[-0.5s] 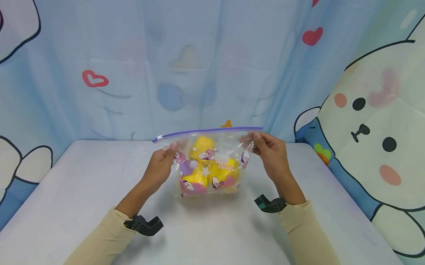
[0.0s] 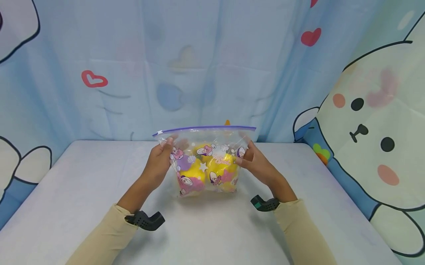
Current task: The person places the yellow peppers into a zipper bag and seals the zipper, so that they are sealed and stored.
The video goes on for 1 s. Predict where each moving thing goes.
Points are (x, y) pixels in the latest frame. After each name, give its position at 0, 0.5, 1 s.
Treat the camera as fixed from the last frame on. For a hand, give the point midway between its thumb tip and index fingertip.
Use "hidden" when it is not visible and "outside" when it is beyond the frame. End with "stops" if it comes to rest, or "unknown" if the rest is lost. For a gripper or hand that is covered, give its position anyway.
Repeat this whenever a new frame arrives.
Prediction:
cartoon-printed zipper bag of yellow peppers: (206, 160) (206, 166) (200, 179)
right hand: (246, 145) (242, 150) (234, 156)

